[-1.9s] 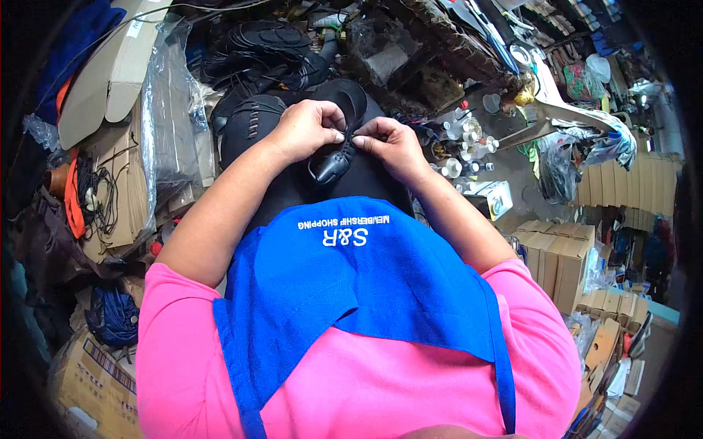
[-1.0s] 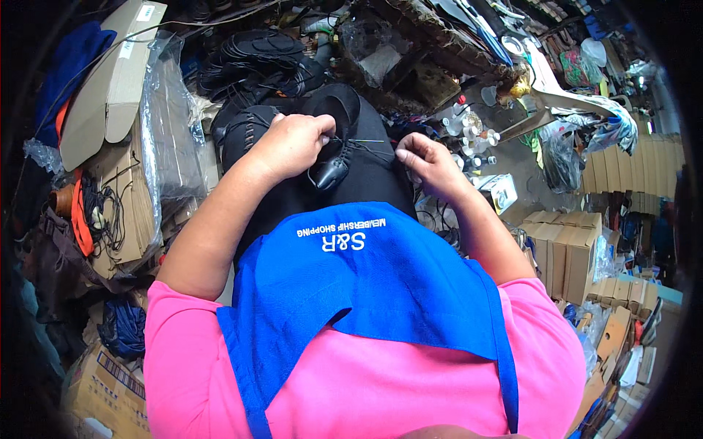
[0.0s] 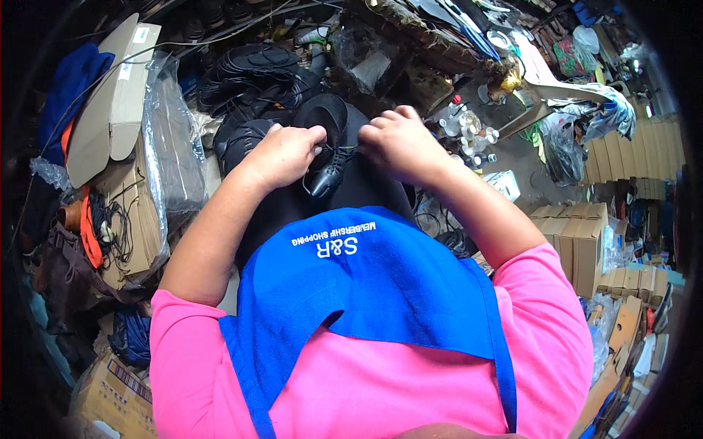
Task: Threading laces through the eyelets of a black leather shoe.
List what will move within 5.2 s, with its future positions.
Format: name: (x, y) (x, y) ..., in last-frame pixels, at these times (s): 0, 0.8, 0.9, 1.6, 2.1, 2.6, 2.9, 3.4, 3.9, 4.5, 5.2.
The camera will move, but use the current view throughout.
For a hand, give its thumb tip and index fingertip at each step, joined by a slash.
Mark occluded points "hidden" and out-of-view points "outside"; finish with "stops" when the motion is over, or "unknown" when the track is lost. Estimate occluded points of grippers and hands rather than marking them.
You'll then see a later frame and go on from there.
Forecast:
left hand: (316, 149)/(316, 145) (268, 156)/(274, 153) (215, 164)/(219, 157) (169, 181)/(164, 172) (143, 158)/(138, 130) (335, 145)/(340, 127) (335, 146)/(340, 131) (331, 148)/(335, 141) (328, 158)/(347, 144) (319, 151)/(319, 128) (323, 158)/(325, 145)
right hand: (366, 149)/(373, 141) (386, 148)/(378, 144) (410, 146)/(407, 142) (417, 156)/(412, 144) (468, 174)/(457, 162) (372, 143)/(366, 137) (364, 150)/(359, 144) (358, 154)/(355, 148) (367, 168)/(361, 163) (354, 156)/(352, 148) (365, 155)/(375, 146)

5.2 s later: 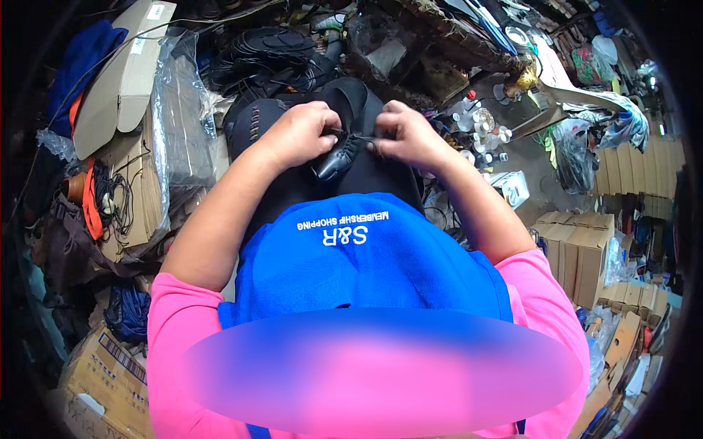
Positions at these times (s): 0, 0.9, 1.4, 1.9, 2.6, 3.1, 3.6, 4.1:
black shoelace: (357, 137) (358, 133) (363, 133) (363, 133) (359, 132) (359, 120) (355, 123) (352, 123)
left hand: (333, 140)/(335, 128) (242, 71)/(250, 83) (317, 172)/(304, 139) (350, 166)/(335, 153) (359, 119)/(359, 89) (349, 114)/(357, 94) (347, 118)/(357, 112) (348, 117)/(358, 112)
right hand: (375, 141)/(386, 132) (403, 148)/(404, 153) (401, 123)/(401, 85) (359, 112)/(369, 92) (373, 146)/(384, 139) (386, 139)/(379, 127) (382, 139)/(374, 130) (382, 138)/(369, 128)

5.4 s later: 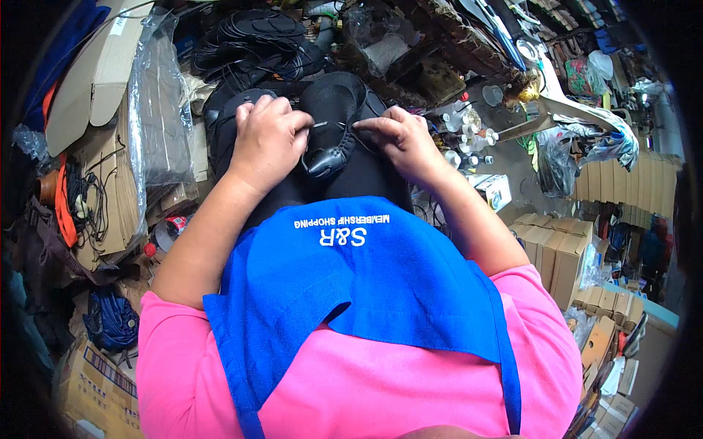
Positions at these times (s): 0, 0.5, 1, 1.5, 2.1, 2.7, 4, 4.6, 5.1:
black leather shoe: (331, 137) (331, 137) (330, 138) (330, 141) (324, 144) (329, 154) (328, 145) (342, 155) (342, 155)
black shoelace: (350, 130) (346, 128) (346, 128) (350, 135) (349, 142) (351, 149) (352, 143) (365, 157) (408, 173)
left hand: (298, 130)/(306, 123) (309, 125)/(324, 118) (321, 124)/(334, 118) (318, 129)/(333, 121) (307, 132)/(315, 122) (331, 137)/(333, 128) (320, 128)/(327, 120) (202, 105)/(206, 101) (249, 83)/(253, 98)
right hand: (379, 140)/(360, 125) (380, 132)/(359, 124) (370, 131)/(356, 124) (372, 137)/(359, 125) (362, 142)/(355, 127) (348, 137)/(350, 130) (373, 131)/(377, 127) (459, 169)/(458, 169) (465, 112)/(446, 124)

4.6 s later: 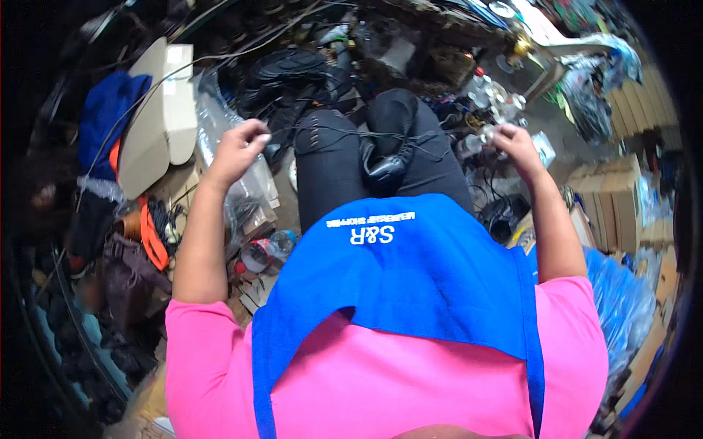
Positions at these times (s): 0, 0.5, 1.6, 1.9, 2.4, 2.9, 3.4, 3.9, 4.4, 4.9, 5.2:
black leather shoe: (388, 150) (388, 150) (375, 145) (375, 146) (373, 148) (373, 149) (368, 150) (375, 148) (372, 141) stops
black shoelace: (404, 137) (416, 130) (398, 131) (391, 133) (387, 137) (382, 138) (378, 132) (388, 140) (390, 132) (388, 141) (397, 144)
left hand: (266, 133)/(268, 130) (304, 104)/(309, 115) (375, 130)/(376, 104) (377, 133)/(377, 117) (376, 137)/(380, 128) (371, 145)/(382, 132) (373, 139)/(378, 123) (363, 149)/(359, 141) (268, 103)/(284, 126) (253, 112)/(269, 131) (355, 169)/(339, 149)
right hand: (490, 135)/(489, 135) (469, 81)/(459, 96) (416, 123)/(411, 117) (404, 129)/(398, 122) (401, 138)/(395, 132) (397, 142)/(390, 138) (386, 142)/(387, 133) (406, 151)/(408, 138) (424, 92)/(411, 103) (456, 139)/(445, 134) (473, 119)/(462, 94)

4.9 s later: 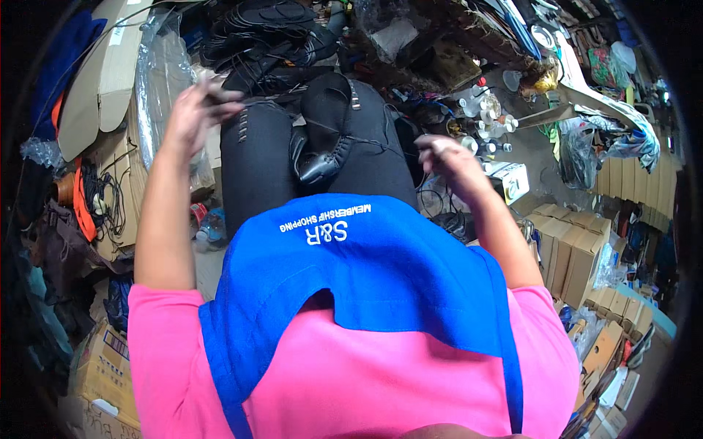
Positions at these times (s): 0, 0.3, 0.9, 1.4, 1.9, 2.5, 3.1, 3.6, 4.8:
black leather shoe: (323, 140) (323, 140) (343, 138) (342, 154) (332, 144) (332, 143) (335, 142) (334, 143) (338, 147)
black shoelace: (348, 137) (358, 141) (358, 141) (355, 147) (365, 138) (362, 139) (364, 135) (354, 135) (355, 137)
left hand: (203, 71)/(216, 97) (299, 163)/(288, 135) (341, 183)/(329, 164) (358, 126)/(359, 99) (350, 115)/(356, 101) (349, 123)/(361, 118) (349, 129)/(366, 118) (301, 133)/(327, 118) (328, 134)/(343, 126)
right hand: (430, 151)/(419, 140) (458, 134)/(455, 103) (355, 120)/(371, 104) (366, 150)/(368, 145) (383, 149)/(384, 139) (380, 145)/(376, 135) (376, 138)/(369, 131) (377, 155)/(364, 138) (376, 141)/(361, 132)

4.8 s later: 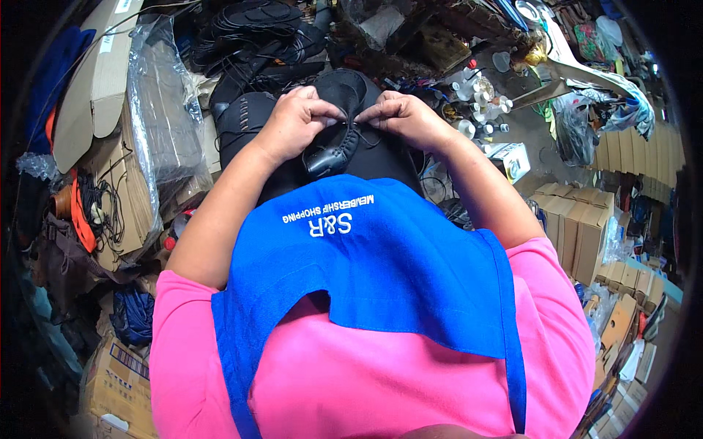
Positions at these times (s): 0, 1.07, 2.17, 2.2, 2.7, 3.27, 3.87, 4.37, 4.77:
left hand: (324, 124)/(339, 114) (323, 125)/(319, 118) (212, 134)/(219, 130) (198, 138)/(202, 136) (238, 147)/(232, 145) (199, 128)/(196, 94) (346, 121)/(346, 108) (331, 132)/(348, 119) (333, 118)/(345, 103)
right hand: (373, 126)/(357, 118) (378, 132)/(382, 127) (431, 120)/(427, 113) (436, 120)/(435, 113) (403, 129)/(394, 125) (459, 145)/(447, 129) (370, 129)/(367, 120) (373, 138)/(363, 133) (360, 131)/(356, 120)

